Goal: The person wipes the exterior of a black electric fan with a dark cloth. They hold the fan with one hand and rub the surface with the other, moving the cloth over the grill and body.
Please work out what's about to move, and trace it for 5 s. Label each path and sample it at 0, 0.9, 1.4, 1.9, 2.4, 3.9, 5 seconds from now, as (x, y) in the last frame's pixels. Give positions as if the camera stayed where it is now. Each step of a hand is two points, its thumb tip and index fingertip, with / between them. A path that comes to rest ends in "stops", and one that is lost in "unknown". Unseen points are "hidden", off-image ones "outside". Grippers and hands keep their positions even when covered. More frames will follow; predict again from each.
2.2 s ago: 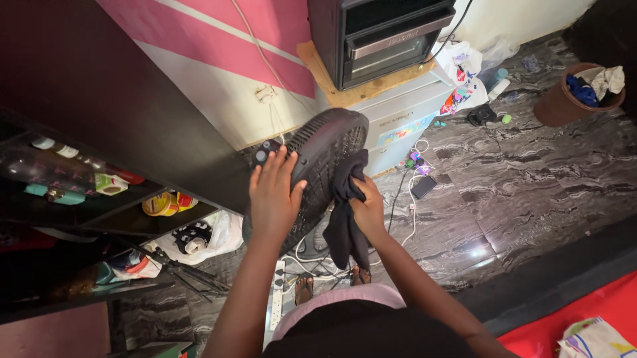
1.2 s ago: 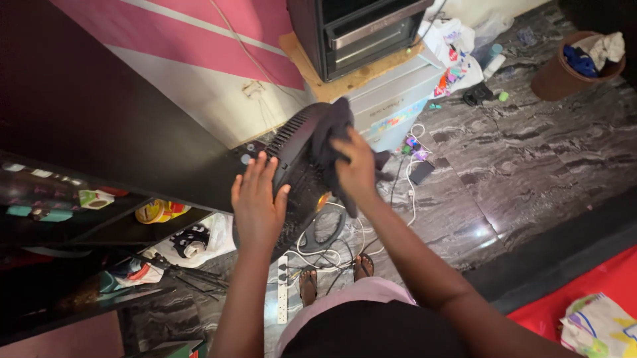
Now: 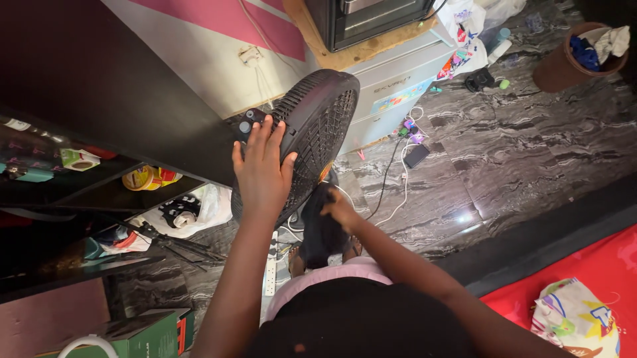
dark cloth: (320, 224) (337, 179) (310, 194) (199, 186) (221, 185) (267, 126) (282, 123)
black electric fan: (301, 141) (277, 150) (270, 147) (272, 148) (284, 140) (281, 150) (281, 147)
left hand: (294, 151)/(282, 124) (298, 186)/(285, 132) (317, 202)/(296, 165) (200, 177)/(144, 169) (275, 195)/(284, 170) (276, 151)/(281, 131) (294, 141)/(288, 116)
right hand: (325, 213)/(326, 191) (348, 183)/(357, 143) (315, 197)/(318, 171) (278, 157)/(276, 118) (294, 149)/(292, 116) (294, 158)/(294, 117) (294, 154)/(295, 117)

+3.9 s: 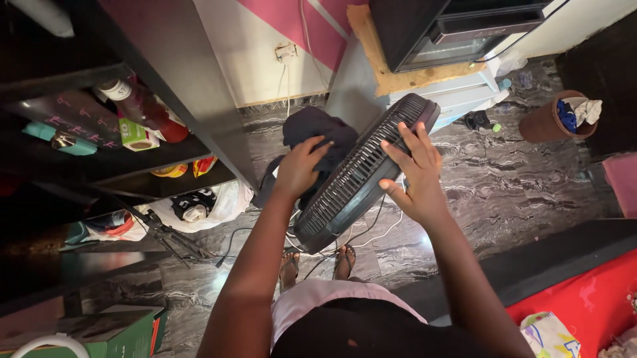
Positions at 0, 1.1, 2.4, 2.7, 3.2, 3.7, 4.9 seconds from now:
dark cloth: (317, 137) (328, 136) (289, 162) (315, 137) (320, 143) (300, 163) (288, 173)
black electric fan: (363, 174) (363, 170) (351, 173) (351, 173) (357, 169) (356, 168) (354, 162)
left hand: (319, 164)/(331, 146) (335, 157)/(336, 131) (293, 168)/(281, 160) (316, 148)/(305, 126) (312, 163)/(315, 141) (298, 171)/(292, 155) (287, 182)/(282, 167)
right hand: (376, 185)/(380, 143) (375, 181)/(381, 143) (361, 183)/(369, 149) (360, 184)/(368, 151) (363, 178)/(372, 143) (366, 175)/(375, 140) (364, 170)/(371, 138)

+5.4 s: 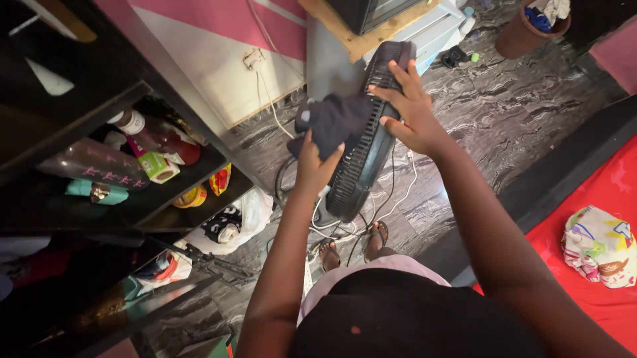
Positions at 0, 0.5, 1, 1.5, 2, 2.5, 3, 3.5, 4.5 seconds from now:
dark cloth: (333, 121) (325, 217) (317, 182) (345, 194) (423, 211) (431, 215) (421, 209) (431, 191) (410, 162)
black electric fan: (368, 134) (368, 132) (367, 131) (376, 118) (376, 118) (389, 116) (381, 116) (377, 114) (367, 111)
left hand: (342, 149)/(339, 134) (324, 216)/(317, 208) (326, 198)/(316, 182) (344, 214)/(340, 193) (428, 229)/(428, 189) (448, 175)/(443, 146) (429, 149)/(424, 113) (423, 133)/(423, 106) (410, 122)/(402, 103)
right hand: (383, 122)/(372, 93) (382, 110)/(373, 86) (378, 107)/(375, 79) (385, 191)/(366, 152) (438, 209)/(423, 179) (459, 204)/(446, 186) (450, 201)/(440, 191) (456, 182)/(446, 179) (396, 172)/(419, 130)

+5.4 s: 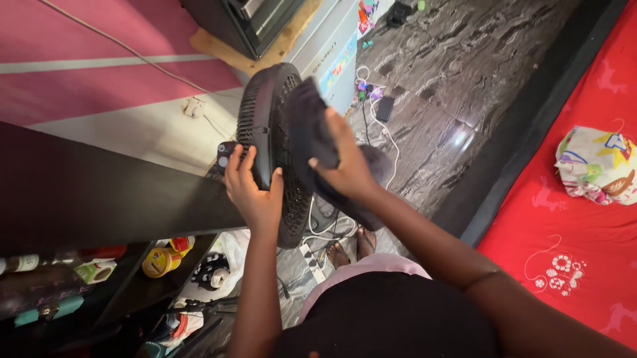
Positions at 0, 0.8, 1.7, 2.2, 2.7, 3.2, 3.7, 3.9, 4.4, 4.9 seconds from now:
dark cloth: (317, 144) (309, 123) (322, 169) (324, 221) (325, 218) (305, 156) (291, 107) (278, 148) (283, 103) (302, 192)
left hand: (280, 170)/(254, 149) (278, 174)/(256, 153) (274, 176)/(255, 157) (278, 177)/(257, 157) (277, 177)/(256, 157) (279, 176)/(258, 156) (277, 174)/(257, 154) (280, 177)/(249, 160) (272, 174)/(249, 154) (265, 170)/(247, 153)
right hand: (311, 162)/(328, 111) (313, 133)/(304, 91) (318, 175)/(322, 128) (323, 228)/(317, 185) (324, 227)/(316, 185) (302, 159)/(300, 111) (300, 119)/(279, 81) (286, 177)/(260, 150) (290, 116)/(274, 85) (303, 215)/(287, 181)

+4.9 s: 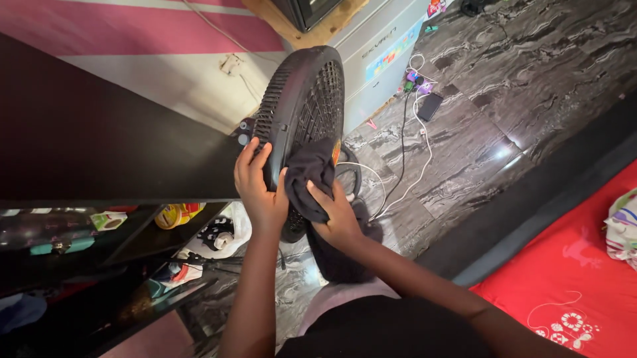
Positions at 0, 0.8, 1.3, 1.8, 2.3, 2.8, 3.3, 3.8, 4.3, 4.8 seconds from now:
dark cloth: (318, 194) (320, 184) (360, 158) (332, 229) (329, 211) (332, 213) (325, 189) (322, 167) (302, 167) (337, 89)
black electric fan: (297, 134) (302, 131) (300, 139) (304, 137) (308, 132) (309, 133) (309, 133) (298, 133) (294, 132) (295, 137)
left hand: (287, 166)/(272, 145) (288, 164)/(274, 144) (299, 165)/(280, 142) (298, 164)/(280, 141) (301, 163)/(282, 141) (306, 166)/(287, 141) (286, 165)/(285, 144) (287, 167)/(283, 146) (298, 176)/(269, 144) (295, 181)/(275, 147)
right hand: (314, 217)/(306, 180) (313, 199)/(303, 177) (352, 150)/(357, 112) (329, 223)/(340, 186) (308, 237)/(310, 201) (326, 222)/(341, 185) (312, 210)/(309, 190) (316, 182)/(313, 158) (297, 183)/(284, 176) (342, 99)/(331, 54)

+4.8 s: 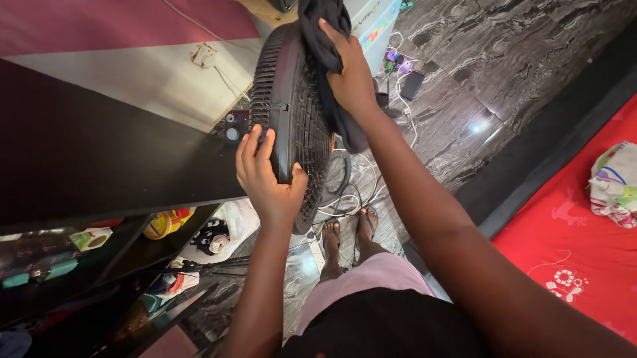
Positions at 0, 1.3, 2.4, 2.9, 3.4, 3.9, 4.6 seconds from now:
dark cloth: (330, 65) (343, 181) (337, 208) (330, 147) (328, 180) (351, 162) (341, 179)
black electric fan: (293, 121) (297, 116) (302, 120) (300, 123) (305, 120) (303, 122) (307, 119)
left hand: (298, 168)/(273, 134) (297, 162)/(279, 138) (306, 117)/(301, 87) (296, 113)/(299, 85) (299, 112)/(301, 84) (308, 120)/(298, 88) (309, 120)/(303, 88)
right hand: (337, 75)/(322, 25) (338, 171)/(342, 145) (324, 239)/(319, 205) (319, 175)/(321, 135) (326, 193)/(319, 167) (342, 174)/(345, 136) (330, 208)/(331, 171)

